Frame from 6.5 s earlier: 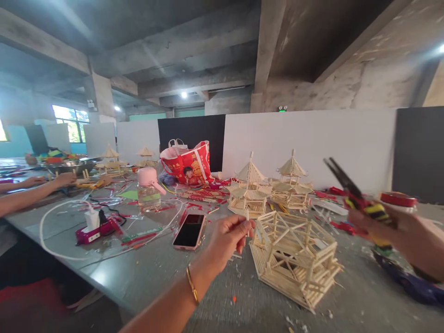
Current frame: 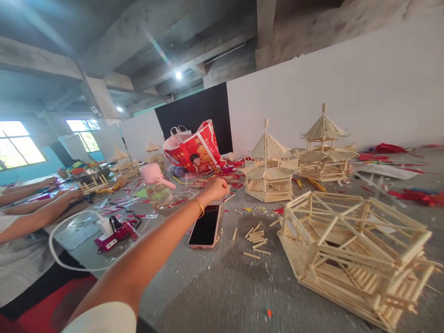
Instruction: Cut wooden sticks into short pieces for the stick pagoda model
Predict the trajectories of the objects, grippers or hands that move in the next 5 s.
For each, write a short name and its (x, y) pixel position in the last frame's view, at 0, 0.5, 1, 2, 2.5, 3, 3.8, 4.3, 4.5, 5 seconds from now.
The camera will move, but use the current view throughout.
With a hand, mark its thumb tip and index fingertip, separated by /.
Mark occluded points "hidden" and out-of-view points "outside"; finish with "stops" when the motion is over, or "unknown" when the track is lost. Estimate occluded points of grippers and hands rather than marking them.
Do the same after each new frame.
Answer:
short wooden stick: (230, 197) (238, 218) (259, 269) outside outside outside outside stops
left hand: (230, 192)/(229, 193) (241, 191)/(238, 191) (263, 271)/(257, 268) (261, 268)/(262, 256) (246, 228)/(248, 233) (250, 225)/(249, 225) (256, 226)/(254, 226) (264, 233)/(259, 229) (262, 232)/(258, 228) (261, 230)/(256, 226)

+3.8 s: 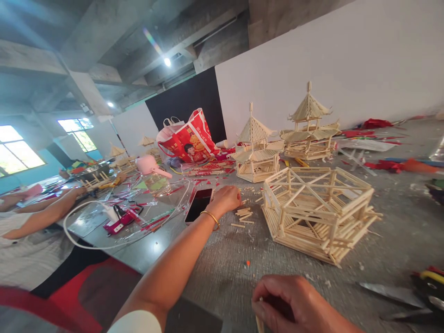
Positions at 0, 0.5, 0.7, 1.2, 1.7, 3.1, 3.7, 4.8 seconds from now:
left hand: (242, 203)/(240, 204) (248, 208)/(244, 205) (246, 207)/(244, 205) (245, 206)/(242, 203) (247, 211)/(245, 207) (246, 214)/(246, 210) (226, 195)/(227, 196) (235, 204)/(242, 201)

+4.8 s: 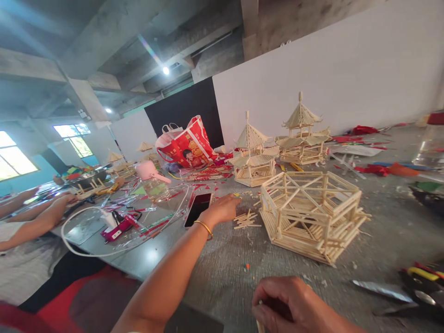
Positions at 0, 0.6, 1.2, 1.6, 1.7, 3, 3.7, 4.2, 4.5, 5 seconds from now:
short wooden stick: (260, 324) (260, 291) (265, 284) (269, 283) (268, 281) (270, 279) stops
short wooden stick: hidden (239, 217) (262, 276) (266, 283) stops
left hand: (234, 208)/(240, 205) (253, 217)/(252, 219) (273, 283)/(267, 298) (273, 289)/(273, 304) (273, 289)/(273, 305) (274, 289)/(278, 302) (273, 289)/(277, 305) (272, 286)/(276, 301) (275, 281)/(279, 296) (274, 281)/(277, 296)
right hand: (260, 310)/(257, 321) (265, 269)/(268, 287) (268, 259)/(272, 280) (270, 260)/(267, 267) (271, 259)/(266, 262) (269, 262)/(273, 275) (268, 263)/(273, 277) (268, 264)/(274, 276) (270, 261)/(277, 279) (270, 263)/(276, 276)

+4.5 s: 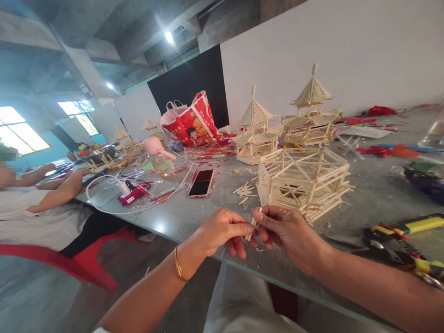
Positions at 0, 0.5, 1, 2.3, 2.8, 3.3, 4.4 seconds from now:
yellow and black cutting pliers: (391, 243) (391, 243) (391, 243) hidden hidden hidden (273, 180)
short wooden stick: (253, 226) (254, 224) (253, 225) (228, 169) (225, 167) (220, 167) (216, 168)
short wooden stick: (251, 227) (251, 225) (250, 226) (226, 171) (224, 170) (219, 169) (215, 170)
left hand: (257, 227)/(259, 239) (256, 227)/(258, 239) (256, 227)/(258, 239) (230, 174)/(232, 181) (226, 174)/(229, 182) (220, 175)/(226, 182) (217, 173)/(219, 182)

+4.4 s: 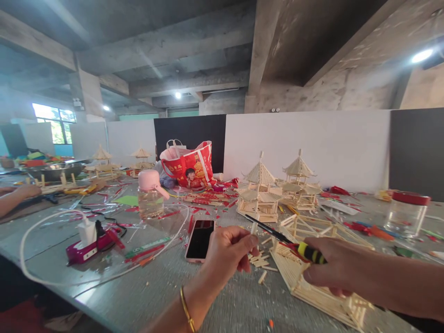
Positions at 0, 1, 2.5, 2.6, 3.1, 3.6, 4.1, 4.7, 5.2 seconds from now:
yellow and black cutting pliers: (298, 249) (290, 239) (261, 215) (260, 213) (257, 219) (266, 219) (268, 217) (266, 227) (267, 225)
short wooden stick: (255, 228) (249, 227) (226, 211) (225, 212) (225, 215) (231, 212) stops
short wooden stick: (253, 230) (247, 229) (225, 212) (224, 213) (223, 216) (230, 213) (230, 212) stops
left hand: (258, 236)/(258, 249) (254, 234)/(254, 242) (228, 216)/(229, 227) (229, 216)/(229, 225) (231, 217)/(226, 227) (232, 218)/(233, 225) (229, 219)/(232, 227) (225, 216)/(230, 225) (226, 218)/(229, 225)
right hand: (309, 271)/(310, 269) (302, 264)/(301, 261) (274, 231)/(273, 230) (274, 231)/(273, 231) (271, 238)/(273, 239) (280, 240)/(284, 244) (283, 238)/(289, 245) (274, 246)/(271, 253) (277, 247)/(280, 255)

